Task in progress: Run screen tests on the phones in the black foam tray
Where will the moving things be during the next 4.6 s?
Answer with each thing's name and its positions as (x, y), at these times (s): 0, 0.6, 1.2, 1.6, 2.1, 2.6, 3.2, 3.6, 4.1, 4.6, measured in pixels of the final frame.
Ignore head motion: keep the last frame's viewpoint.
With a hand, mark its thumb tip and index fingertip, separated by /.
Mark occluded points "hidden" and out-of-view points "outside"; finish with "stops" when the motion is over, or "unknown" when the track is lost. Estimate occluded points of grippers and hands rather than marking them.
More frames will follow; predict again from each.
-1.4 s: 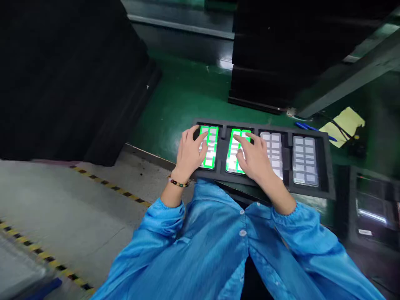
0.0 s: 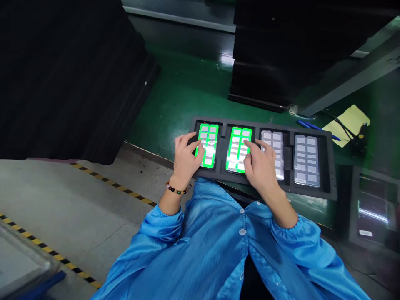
left hand: (200, 145)/(203, 142) (205, 148)/(208, 140) (211, 153)/(217, 145) (196, 151)/(198, 144) (211, 162)/(215, 151) (198, 159)/(202, 150) (206, 167)/(211, 159) (191, 165)/(195, 158) (203, 165)/(208, 158) (192, 150)/(191, 139)
right hand: (249, 155)/(244, 143) (251, 159)/(245, 146) (234, 163)/(227, 149) (253, 166)/(247, 152) (237, 168)/(230, 155) (239, 163)/(232, 149) (234, 175)/(225, 162) (254, 176)/(247, 164) (249, 176)/(241, 161) (328, 166)/(335, 156)

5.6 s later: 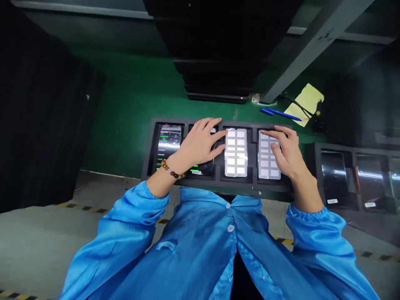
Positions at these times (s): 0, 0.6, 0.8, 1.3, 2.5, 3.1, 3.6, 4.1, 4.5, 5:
left hand: (224, 146)/(228, 132) (227, 163)/(228, 149) (227, 174)/(230, 160) (227, 187)/(228, 177) (244, 167)/(250, 152) (246, 144)/(249, 129) (231, 144)/(231, 130) stops
right hand: (271, 144)/(263, 132) (269, 164)/(261, 151) (270, 177)/(261, 164) (273, 191)/(263, 179) (288, 167)/(280, 153) (286, 143)/(279, 131) (274, 143)/(265, 132) (288, 156)/(280, 142) (288, 173)/(281, 157) (266, 143)/(259, 131)

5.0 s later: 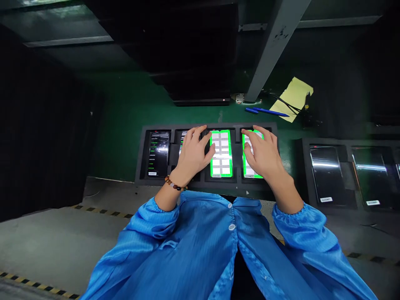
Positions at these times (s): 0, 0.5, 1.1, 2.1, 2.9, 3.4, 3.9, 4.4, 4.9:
left hand: (212, 145)/(213, 135) (218, 147)/(220, 136) (219, 167)/(222, 156) (214, 179)/(217, 170) (211, 173)/(212, 162) (230, 170)/(232, 159) (218, 165)/(218, 155) (216, 160)/(217, 150) (228, 158)/(230, 149)
right hand: (247, 144)/(241, 132) (258, 147)/(251, 136) (261, 173)/(253, 158) (255, 187)/(245, 169) (254, 176)/(245, 163) (270, 176)/(263, 161) (255, 167)/(247, 155) (255, 164)/(249, 152) (269, 162)/(261, 149)

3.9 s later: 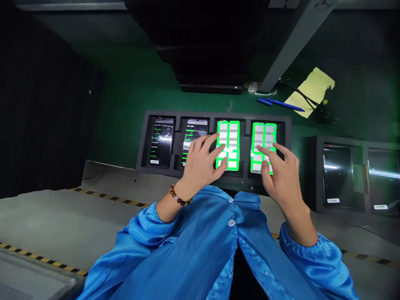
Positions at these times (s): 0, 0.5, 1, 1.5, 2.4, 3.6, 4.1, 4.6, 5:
left hand: (225, 157)/(225, 147) (223, 151)/(224, 142) (236, 151)/(238, 142) (222, 141)/(225, 133) (147, 138)/(140, 129) (192, 163)/(197, 147) (197, 142)/(199, 128) (194, 140)/(199, 126) (188, 151)/(194, 137)
right hand: (265, 162)/(257, 149) (265, 159)/(259, 146) (280, 157)/(272, 144) (264, 145)/(257, 134) (280, 149)/(276, 135) (236, 163)/(229, 149) (232, 141)/(228, 130) (233, 143)/(228, 131) (240, 154)/(233, 141)

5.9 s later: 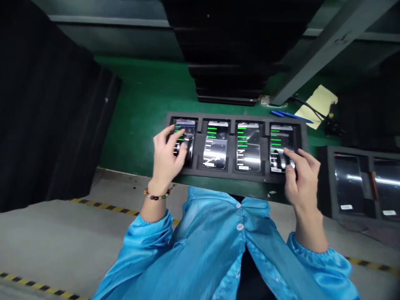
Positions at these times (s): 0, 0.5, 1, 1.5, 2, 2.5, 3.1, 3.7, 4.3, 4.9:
black smartphone: (184, 142) (184, 142) (184, 142) (184, 142) (184, 142) (184, 142) (184, 142) (185, 143) (191, 136) (183, 142)
left hand: (183, 144)/(185, 131) (177, 143)/(174, 130) (171, 142)/(170, 129) (176, 142)/(172, 128) (196, 139)/(183, 117) (183, 148)/(181, 139) (182, 151)/(184, 140) (180, 142)/(176, 139) (196, 146)/(188, 135) (219, 152)/(210, 138)
right hand: (289, 166)/(283, 150) (276, 167)/(267, 153) (230, 157)/(221, 143) (294, 163)/(290, 146) (292, 150)/(290, 137) (275, 158)/(270, 145) (244, 152)/(237, 140) (293, 160)/(296, 147) (258, 162)/(263, 146) (247, 161)/(255, 144)

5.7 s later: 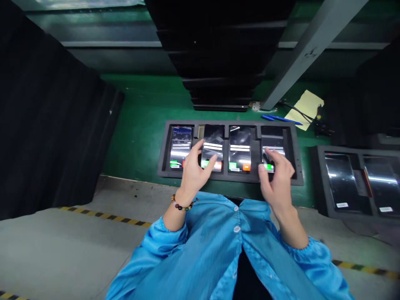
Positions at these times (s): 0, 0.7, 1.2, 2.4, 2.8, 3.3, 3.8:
left hand: (214, 158)/(204, 141) (172, 156)/(164, 146) (176, 153)/(169, 138) (175, 150)/(166, 135) (184, 148)/(172, 130) (189, 139)/(183, 120) (188, 140)/(183, 121)
right hand: (261, 168)/(266, 152) (218, 178)/(207, 166) (278, 167)/(272, 155) (237, 160)/(230, 147) (284, 155)/(285, 141) (286, 148)/(283, 139) (291, 147)/(287, 145)

